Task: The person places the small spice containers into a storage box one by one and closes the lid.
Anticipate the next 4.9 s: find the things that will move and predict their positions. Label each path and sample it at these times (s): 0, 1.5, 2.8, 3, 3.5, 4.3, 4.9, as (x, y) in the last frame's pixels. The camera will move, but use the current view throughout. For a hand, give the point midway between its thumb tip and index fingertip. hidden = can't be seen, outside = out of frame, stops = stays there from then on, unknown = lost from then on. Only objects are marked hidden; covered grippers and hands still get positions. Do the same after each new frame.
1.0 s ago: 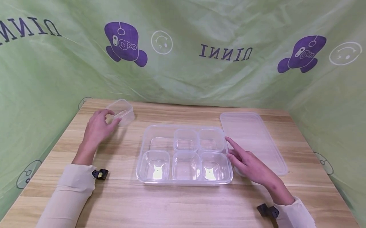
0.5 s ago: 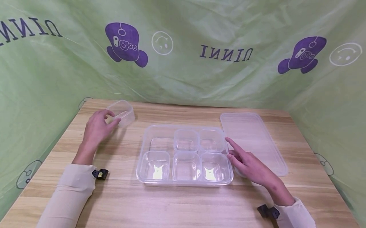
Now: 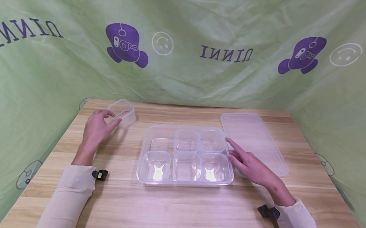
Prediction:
small clear spice container: (122, 113) (129, 110) (149, 121) (151, 125) (155, 131) (158, 137) (160, 139)
left hand: (116, 118) (120, 119) (135, 133) (137, 135) (140, 142) (145, 147) (148, 147)

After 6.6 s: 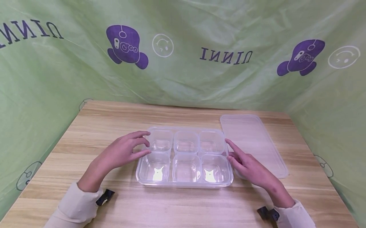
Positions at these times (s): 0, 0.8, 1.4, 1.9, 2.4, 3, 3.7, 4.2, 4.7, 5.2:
translucent storage box lid: (252, 144) (252, 144) (252, 144) (252, 144) (252, 144) (252, 146) (249, 145) (248, 141) (247, 138) (243, 132)
left hand: (149, 151) (146, 127) (150, 127) (151, 126) (151, 127) (151, 127) (151, 127) (151, 127) stops
right hand: (228, 149) (228, 149) (228, 149) (243, 141) (270, 143) (279, 148) (276, 146) (273, 141) (274, 134) (269, 130)

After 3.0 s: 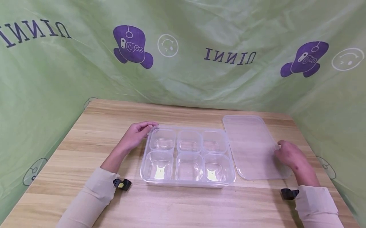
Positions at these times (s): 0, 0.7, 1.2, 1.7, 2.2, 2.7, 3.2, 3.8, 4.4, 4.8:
translucent storage box lid: (254, 146) (252, 145) (251, 141) (251, 137) (247, 131) (235, 123) (212, 124) (205, 132) (196, 144) (192, 150)
left hand: (155, 126) (155, 126) (155, 126) (155, 126) (154, 123) (159, 114) (170, 114) (162, 139) (153, 158) (148, 166)
right hand: (282, 148) (279, 147) (275, 141) (277, 134) (272, 130) (256, 135) (238, 147) (227, 159) (215, 173) (208, 181)

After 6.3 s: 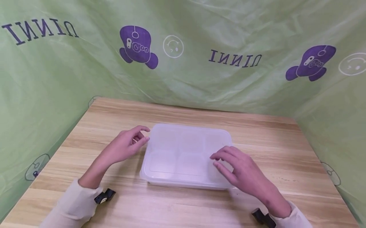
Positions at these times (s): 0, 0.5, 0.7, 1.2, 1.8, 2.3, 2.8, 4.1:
left hand: (150, 137) (154, 125) (155, 126) (155, 129) (155, 130) (156, 129) (152, 139) unknown
right hand: (213, 162) (233, 137) (233, 137) (230, 138) (230, 138) (230, 138) (233, 143) unknown

